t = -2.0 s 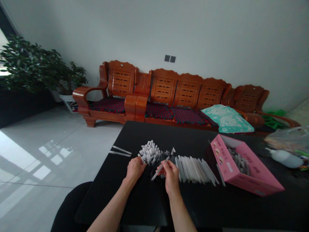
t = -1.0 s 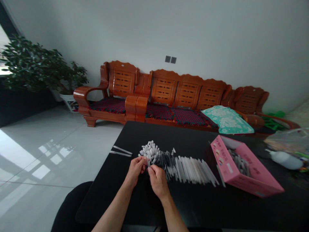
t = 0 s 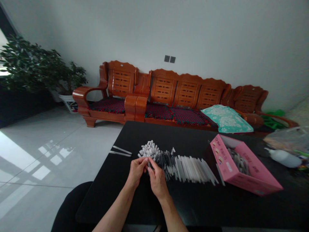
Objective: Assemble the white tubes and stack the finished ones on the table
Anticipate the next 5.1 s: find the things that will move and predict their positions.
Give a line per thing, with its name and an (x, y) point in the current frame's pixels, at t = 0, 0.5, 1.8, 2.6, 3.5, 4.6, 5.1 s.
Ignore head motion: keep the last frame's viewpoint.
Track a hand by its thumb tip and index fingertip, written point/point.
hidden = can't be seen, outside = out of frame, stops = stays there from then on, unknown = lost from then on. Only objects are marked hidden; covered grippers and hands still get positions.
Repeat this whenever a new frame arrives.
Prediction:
white tube (pen barrel): (151, 168) (153, 177) hidden (119, 154) stops
white tube (pen barrel): hidden hidden (180, 163) (174, 164) (176, 167) (168, 162) (167, 158)
right hand: (150, 167)/(148, 157) (150, 164)/(148, 157) (180, 168)/(178, 168) (175, 164)/(174, 166) (176, 164)/(175, 167) (167, 159)/(168, 155) (167, 155)/(167, 152)

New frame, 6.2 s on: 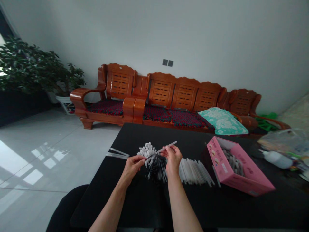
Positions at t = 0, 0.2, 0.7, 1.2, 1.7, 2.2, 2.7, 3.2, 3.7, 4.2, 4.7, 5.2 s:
white tube (pen barrel): (167, 147) (166, 148) (153, 154) (157, 156) (151, 158) (158, 165) (160, 167) (158, 169) (158, 168) stops
left hand: (147, 160)/(147, 160) (147, 160)/(147, 160) (137, 149)/(146, 147) (144, 155)/(147, 151) (147, 152)/(146, 151) (150, 163)/(150, 160) (146, 176)/(148, 175) (144, 161)/(146, 158) stops
right hand: (167, 146)/(170, 146) (165, 146)/(169, 146) (152, 154)/(155, 153) (158, 155)/(159, 155) (155, 164)/(152, 169) (158, 161)/(156, 160) (159, 162)/(158, 163) (154, 166)/(150, 165) stops

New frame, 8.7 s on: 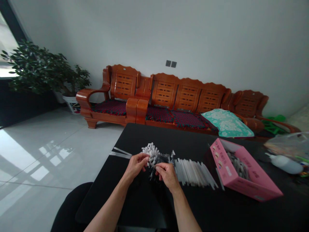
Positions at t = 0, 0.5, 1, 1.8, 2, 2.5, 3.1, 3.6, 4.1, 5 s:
white tube (pen barrel): (155, 166) (155, 167) (155, 166) (153, 167) (154, 164) (160, 163) (161, 167) (157, 174) (150, 168) (149, 167)
small white cap: hidden hidden hidden hidden hidden hidden (140, 155) (141, 159) (140, 157) (146, 159)
left hand: (150, 159)/(150, 159) (149, 159)/(147, 163) (150, 159)/(147, 163) (151, 162)/(148, 165) (147, 160)/(145, 163) (151, 167)/(149, 167) (140, 157)/(140, 157) (141, 158)/(139, 159) (142, 157)/(141, 159) (147, 156)/(149, 157)
right hand: (157, 167)/(153, 169) (156, 167)/(153, 170) (156, 166)/(152, 168) (155, 168)/(153, 173) (157, 166)/(154, 163) (160, 160)/(158, 162) (161, 161)/(158, 166) (154, 165)/(150, 169) (150, 169)/(155, 179) (150, 168)/(150, 178)

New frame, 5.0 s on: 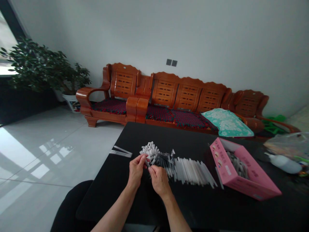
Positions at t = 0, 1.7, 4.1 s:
white tube (pen barrel): (149, 166) (116, 157) (119, 158)
white tube (pen barrel): hidden (183, 167) (172, 168)
left hand: (146, 155)/(149, 156) (112, 152)/(109, 150) (160, 161)/(161, 152)
right hand: (149, 167)/(149, 177) (181, 166)/(178, 167) (173, 165)/(172, 168)

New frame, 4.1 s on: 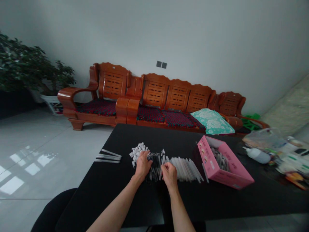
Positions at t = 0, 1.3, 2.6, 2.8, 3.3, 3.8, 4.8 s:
white tube (pen barrel): (162, 168) (157, 150) (144, 161) (148, 163) (148, 162) (149, 165) (148, 167)
left hand: (150, 161)/(151, 152) (144, 170)/(146, 167) (128, 156)/(134, 152) (131, 157)/(137, 154) (142, 164)/(142, 161) (143, 159)/(143, 157) (136, 161)/(137, 161)
right hand: (163, 164)/(161, 168) (158, 149)/(158, 148) (143, 162)/(143, 162) (147, 161)/(148, 162) (149, 162)/(148, 164) (147, 164)/(144, 160) (147, 169)/(143, 167)

